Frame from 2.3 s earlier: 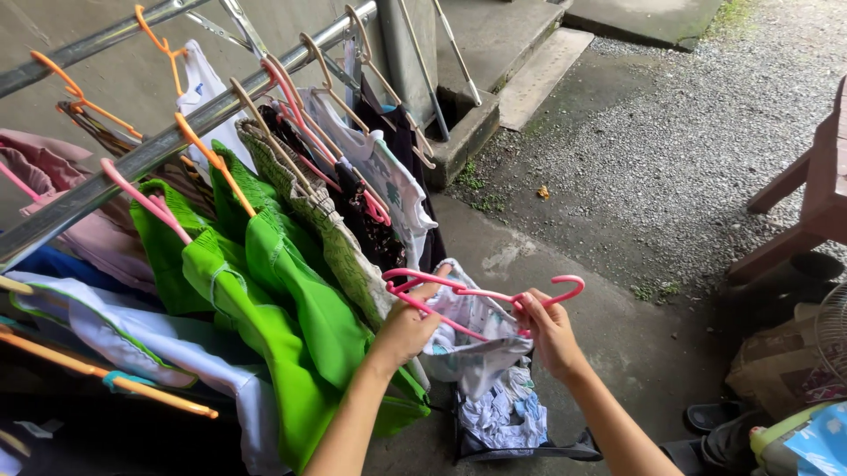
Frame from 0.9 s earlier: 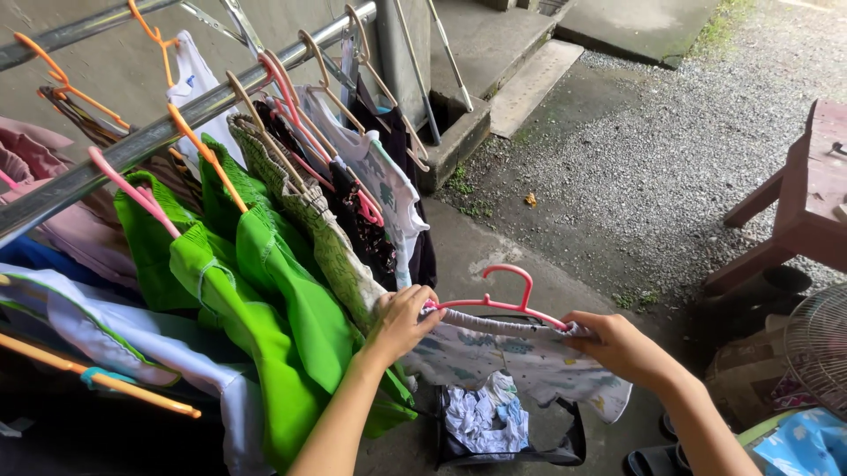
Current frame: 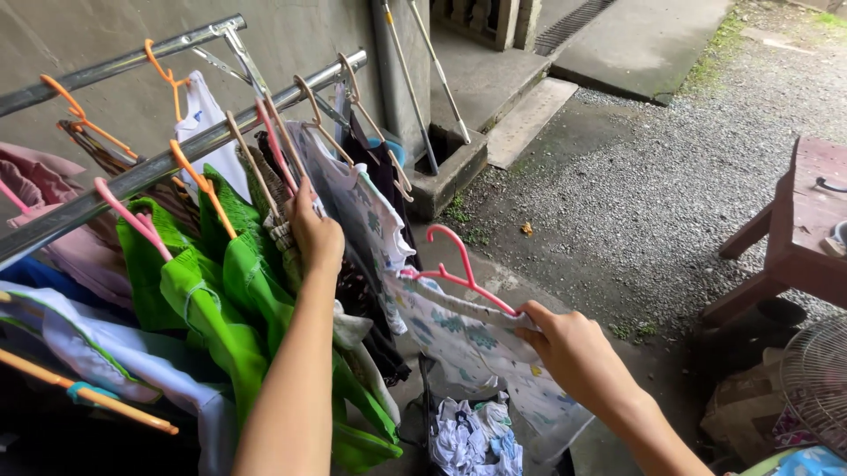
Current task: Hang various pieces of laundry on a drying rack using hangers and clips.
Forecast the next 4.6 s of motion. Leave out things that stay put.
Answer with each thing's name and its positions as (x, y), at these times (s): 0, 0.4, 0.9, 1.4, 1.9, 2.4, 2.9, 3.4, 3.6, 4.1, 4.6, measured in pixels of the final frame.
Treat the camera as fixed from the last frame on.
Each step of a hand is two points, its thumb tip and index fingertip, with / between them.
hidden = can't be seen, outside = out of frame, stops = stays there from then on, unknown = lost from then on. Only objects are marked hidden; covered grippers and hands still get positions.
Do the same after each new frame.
pink plastic hanger: (463, 280) (415, 236) (388, 225) (411, 255) (351, 195) (289, 144) (282, 154) (282, 154) (282, 154) hidden hidden
white patterned shorts: (483, 357) (434, 317) (411, 307) (434, 335) (375, 273) (324, 229) (295, 279) stops
black floral garment on pink hanger: (347, 284) (303, 292) (239, 409) stops
beige hanger with white garment: (302, 172) (302, 172) (302, 172) (304, 173) (250, 210) (255, 209) (352, 334) stops
left hand: (321, 215)/(311, 179) (270, 264)/(238, 220) (305, 248)/(278, 211) (325, 206)/(318, 174) (292, 253)/(263, 220) (299, 252)/(252, 216) (329, 284)/(316, 257) (452, 365)/(463, 352) (478, 404)/(487, 394) (467, 429)/(474, 420) (459, 444)/(455, 427)
right hand: (519, 332)/(522, 320) (461, 283)/(468, 275) (428, 267)/(435, 263) (459, 289)/(460, 284) (387, 235)/(395, 230) (317, 182)/(322, 172) (362, 213)/(365, 180) (519, 356)/(519, 338) (537, 408)/(535, 392) (510, 441)/(511, 430) (504, 435)/(512, 431)

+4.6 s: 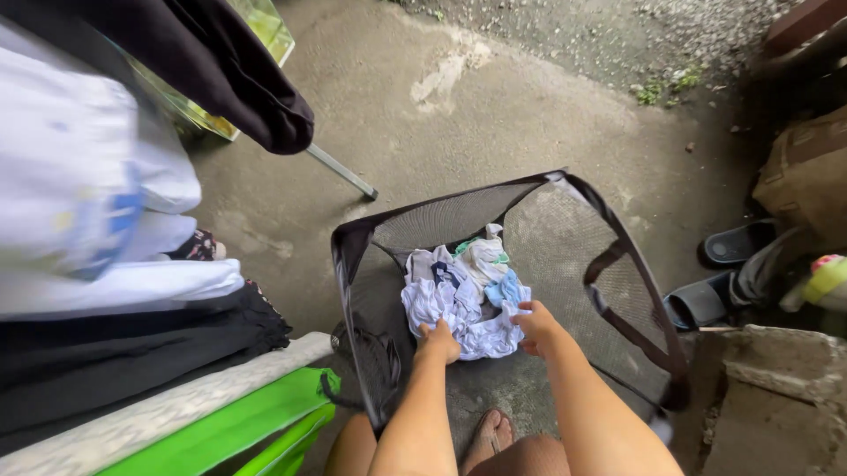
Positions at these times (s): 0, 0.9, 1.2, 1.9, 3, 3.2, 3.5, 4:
light blue briefs with navy trim: (503, 291) (503, 291) (503, 291) (506, 291) (487, 261) (495, 256) (483, 291) (525, 339)
pale lavender briefs with navy trim: hidden hidden (457, 307) hidden (455, 297) (451, 301) (447, 303) (409, 457)
crumpled white garment: (470, 331) (453, 265) (458, 242) (440, 266) (437, 287) stops
left hand: (449, 346)/(439, 320) (438, 288)/(427, 289) (419, 276)/(402, 261) (423, 293)/(426, 263) (446, 311)/(449, 314) (445, 305)/(443, 303) (441, 284)/(438, 292) (479, 340)/(448, 239)
right hand: (509, 318)/(518, 306) (491, 272)/(484, 274) (503, 232)/(485, 240) (500, 320)/(500, 301) (497, 264)/(498, 273) (501, 265)/(513, 282) (499, 259)/(509, 275) (544, 313)/(510, 287)

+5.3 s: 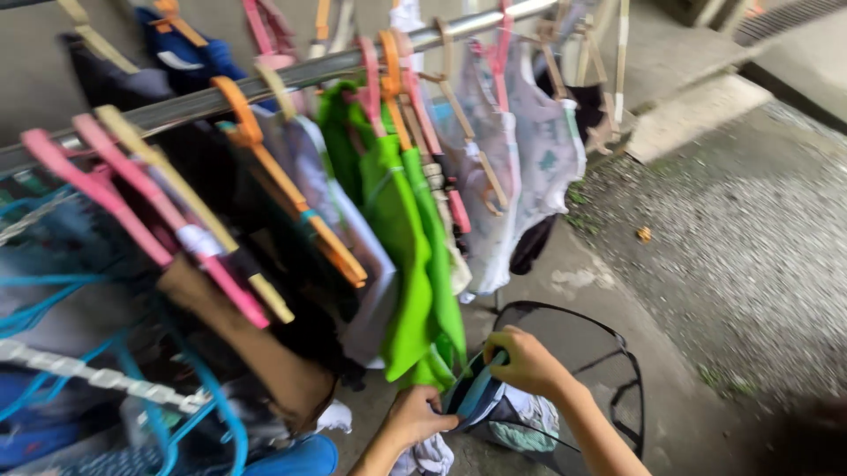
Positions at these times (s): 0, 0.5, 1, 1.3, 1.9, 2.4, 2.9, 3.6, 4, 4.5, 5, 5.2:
light blue briefs with navy trim: (479, 390) (376, 397) (343, 364) (239, 360) (102, 371) outside outside outside outside outside outside outside
pale lavender briefs with navy trim: (426, 454) (346, 468) (264, 433) (158, 432) outside outside outside outside outside outside outside outside
left hand: (451, 424)/(432, 415) (352, 422)/(344, 416) (255, 361)/(275, 367) (118, 336)/(129, 337) outside outside outside outside outside outside outside outside
right hand: (496, 366)/(493, 355) (395, 379)/(367, 347) (411, 354)/(405, 347) (330, 340)/(321, 317) (218, 272)/(198, 273) outside outside outside outside outside outside outside

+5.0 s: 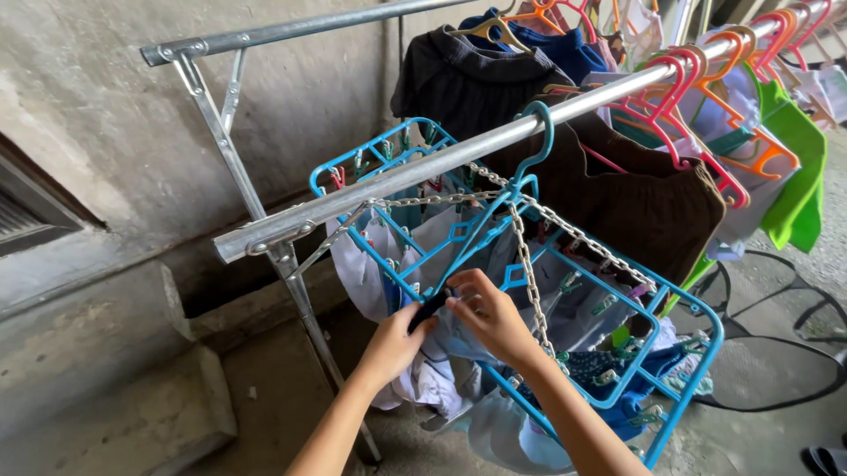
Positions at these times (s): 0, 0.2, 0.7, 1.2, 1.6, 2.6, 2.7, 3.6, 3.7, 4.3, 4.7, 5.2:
light blue briefs with navy trim: (450, 324) (430, 326) (395, 341) (368, 340) (376, 347) (387, 316) (396, 315) (480, 281) (483, 274) (436, 221) (390, 194) (388, 236)
pale lavender briefs with navy trim: (423, 383) (405, 380) (368, 381) (357, 387) (361, 388) (363, 361) (369, 355) (408, 324) (418, 321) (400, 255) (372, 222) (347, 257)
left hand: (434, 320)/(432, 305) (408, 315)/(395, 309) (365, 316)/(360, 321) (348, 322)/(350, 327) (369, 331)/(361, 320) (378, 298)/(380, 303) (389, 292)/(388, 294) (443, 256)/(427, 255) (463, 264)/(439, 246) (381, 171)/(391, 167) (346, 145)/(360, 143) (364, 199)/(367, 201)
right hand: (449, 303)/(450, 284) (452, 351)/(454, 309) (484, 355)/(487, 331) (483, 322)/(480, 312) (395, 294)/(381, 271) (401, 324)/(388, 306) (397, 315)/(400, 311) (502, 260)/(511, 254) (507, 246)/(516, 246) (468, 232)/(473, 224) (411, 216)/(410, 215) (399, 247)/(406, 243)

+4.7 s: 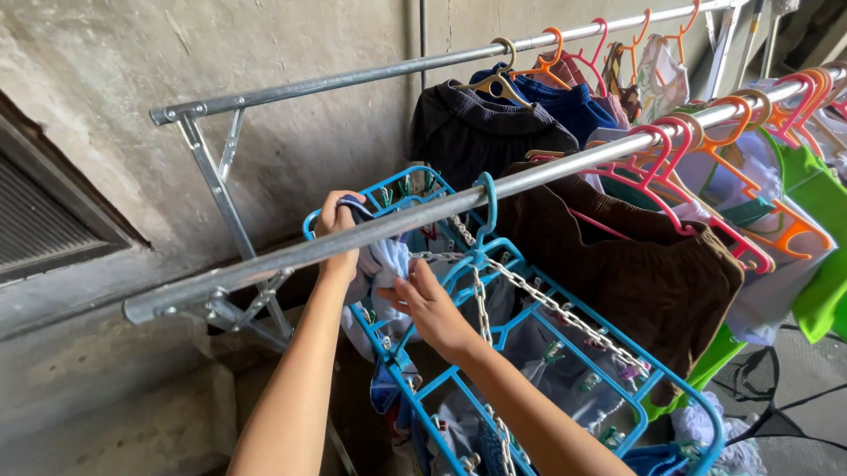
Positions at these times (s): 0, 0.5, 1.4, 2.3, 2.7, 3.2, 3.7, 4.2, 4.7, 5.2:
light blue briefs with navy trim: (381, 254) (384, 292) (334, 255) (372, 313) (413, 358) (481, 371) (504, 367) (506, 346) (504, 382) (491, 369)
pale lavender briefs with navy trim: (364, 280) (344, 310) (308, 297) (364, 367) (392, 436) (416, 455) (393, 434) (372, 409) (387, 459) (409, 415)
blue clip hanger with chains: (476, 317) (476, 317) (456, 318) (465, 312) stops
left hand: (342, 204)/(358, 201) (365, 253)/(370, 253) (298, 202)/(301, 217) (310, 284)/(339, 277) (387, 324)/(406, 320) (450, 373)/(439, 340) (451, 383)/(439, 353) (419, 349)/(401, 323) (458, 410)/(464, 320) (483, 328)/(476, 308)
right hand: (399, 279)/(399, 277) (390, 307)/(399, 303) (342, 388)/(362, 337) (428, 373)/(449, 344) (420, 412)/(434, 326) (517, 330)/(498, 313) (560, 309)/(549, 285) (601, 281)/(593, 287) (572, 264)/(563, 273) (537, 372)/(529, 291)

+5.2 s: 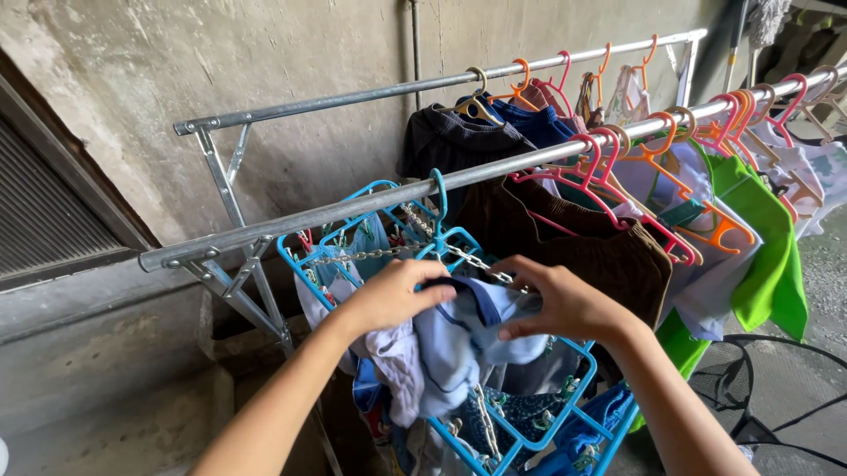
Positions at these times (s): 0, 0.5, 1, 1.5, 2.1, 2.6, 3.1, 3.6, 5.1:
light blue briefs with navy trim: (463, 331) (473, 279) (410, 76) (333, 91) (310, 107) (312, 142) (315, 136) (292, 93) (292, 93)
pale lavender briefs with navy trim: (394, 368) (384, 318) (339, 153) (277, 176) (299, 196) (290, 210) (291, 203) (316, 188) (387, 171)
left hand: (455, 295)/(452, 282) (423, 241)/(418, 230) (347, 28)/(353, 2) (301, 107)/(309, 74) (309, 140)/(302, 116) (294, 150)/(285, 134) (282, 141)/(272, 130) (319, 118)/(317, 115) (342, 140)/(349, 156)
right hand: (497, 327)/(492, 264) (548, 257)/(543, 252) (514, 79)/(488, 66) (413, 63)/(407, 68) (355, 67)/(362, 66) (373, 149)/(381, 119) (376, 135)/(369, 115) (319, 179)/(310, 157) (419, 118)/(420, 131)

